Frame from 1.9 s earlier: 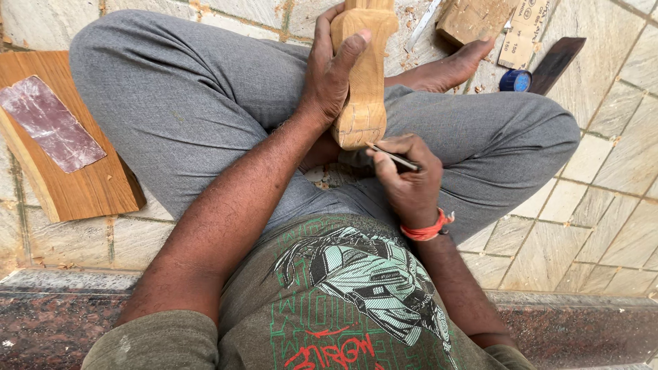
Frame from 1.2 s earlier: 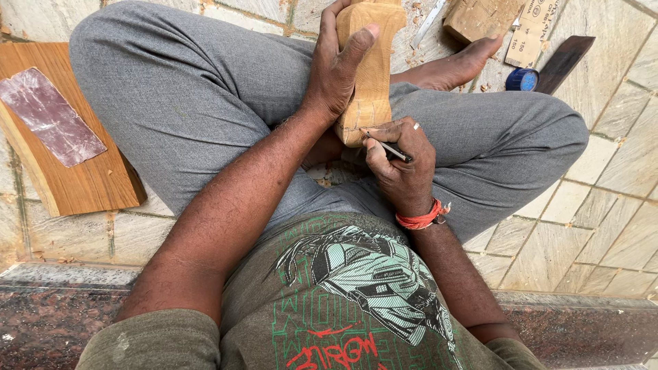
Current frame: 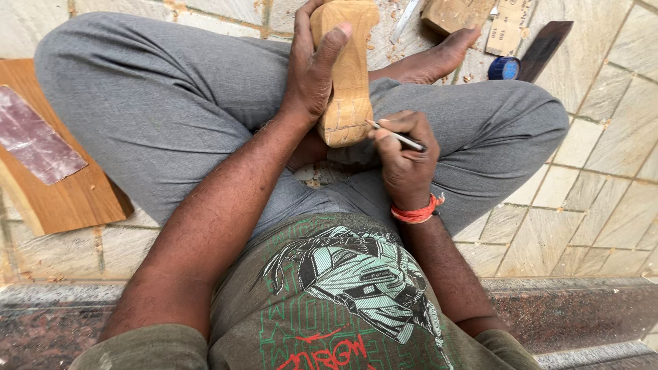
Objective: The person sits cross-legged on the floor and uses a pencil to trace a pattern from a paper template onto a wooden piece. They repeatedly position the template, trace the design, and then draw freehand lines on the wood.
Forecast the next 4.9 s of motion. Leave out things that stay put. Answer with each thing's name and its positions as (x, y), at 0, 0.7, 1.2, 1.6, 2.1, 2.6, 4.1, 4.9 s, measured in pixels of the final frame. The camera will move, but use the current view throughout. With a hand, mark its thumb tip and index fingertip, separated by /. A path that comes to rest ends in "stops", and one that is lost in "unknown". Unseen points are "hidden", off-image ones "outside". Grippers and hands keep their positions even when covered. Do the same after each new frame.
dark pencil: (396, 136) (382, 139) (389, 139) (396, 140) (395, 139) (388, 139) (394, 141) (384, 144)
right hand: (383, 129)/(387, 128) (366, 136)/(373, 131) (376, 137)/(381, 132) (383, 135)/(388, 131) (381, 134)/(382, 130) (375, 137)/(377, 133) (384, 138)/(384, 135) (368, 140)/(370, 139)

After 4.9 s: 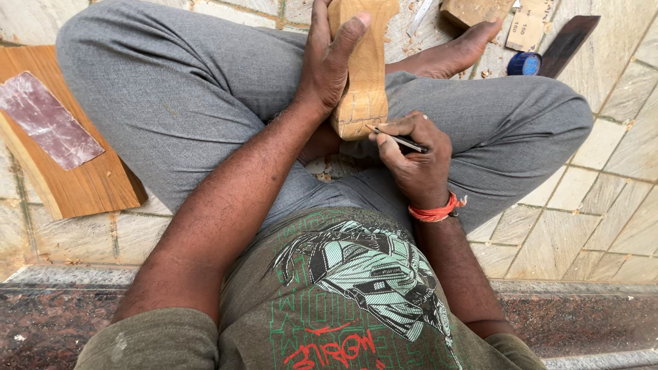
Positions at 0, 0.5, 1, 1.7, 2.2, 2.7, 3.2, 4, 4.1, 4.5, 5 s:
dark pencil: (397, 139) (381, 137) (382, 142) (383, 133) (388, 137) (383, 142) (383, 142) (372, 135) stops
right hand: (381, 135)/(383, 133) (367, 135)/(371, 132) (367, 142)/(369, 137) (369, 131)/(373, 127) (373, 137)/(376, 133) (368, 140)/(370, 139) (370, 143)/(371, 138) (358, 133)/(359, 127) (358, 132)/(359, 127) (359, 136)/(362, 131) (356, 139)/(360, 136)

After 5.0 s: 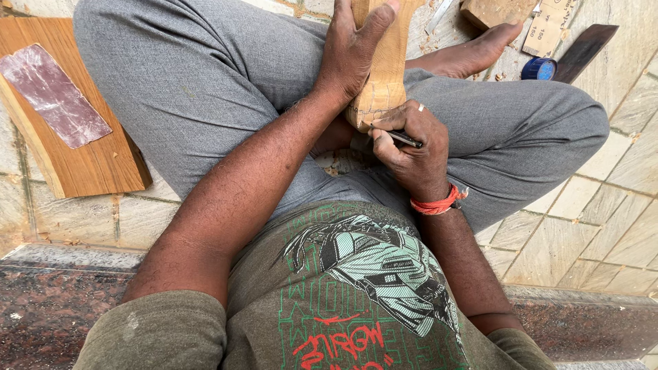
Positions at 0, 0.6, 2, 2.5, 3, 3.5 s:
carved wooden furniture leg with pencil marks: (388, 23) (387, 24) (387, 16) (311, 13) outside outside
dark pencil: (393, 134) (389, 143) (389, 131) (457, 128) (485, 124) (503, 112)
left hand: (388, 19)/outside (387, 19)/outside (389, 5)/outside outside outside outside
right hand: (376, 133)/(381, 130) (374, 139)/(377, 135) (377, 129)/(380, 125) (434, 124)/(447, 91) (488, 111)/(482, 74) (508, 116)/(499, 71)

